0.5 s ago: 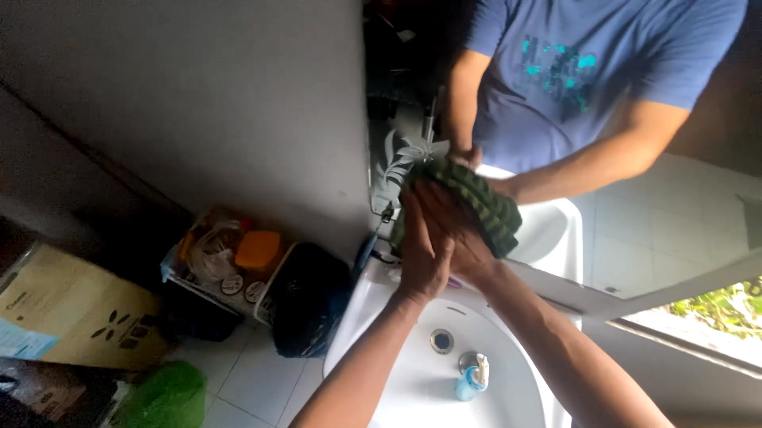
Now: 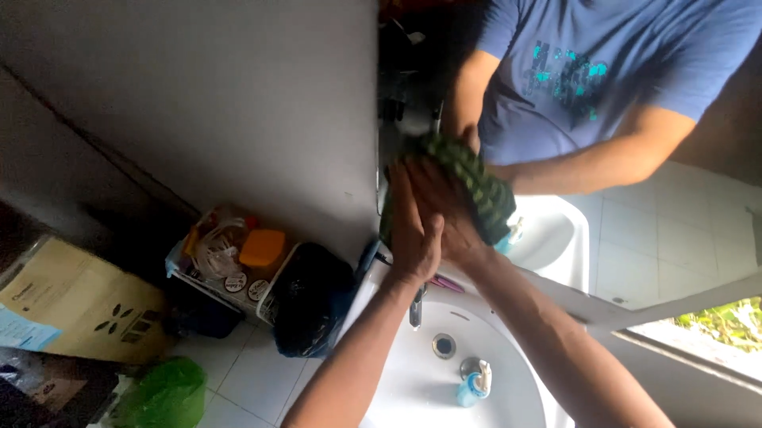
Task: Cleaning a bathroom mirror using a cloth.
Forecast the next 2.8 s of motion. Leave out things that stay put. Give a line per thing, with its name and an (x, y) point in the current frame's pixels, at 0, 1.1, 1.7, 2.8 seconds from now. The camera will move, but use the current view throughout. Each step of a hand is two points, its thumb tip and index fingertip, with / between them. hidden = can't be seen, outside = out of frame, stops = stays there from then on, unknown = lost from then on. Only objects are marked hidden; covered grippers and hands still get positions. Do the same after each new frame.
green checkered cloth: (450, 190) (425, 170) (431, 132) (466, 192)
left hand: (438, 222)/(396, 165) (400, 191)/(376, 149) (420, 163)/(384, 95) (465, 225)/(456, 167)
right hand: (406, 219)/(401, 170) (383, 201)/(381, 153) (393, 170)/(390, 119) (453, 228)/(460, 182)

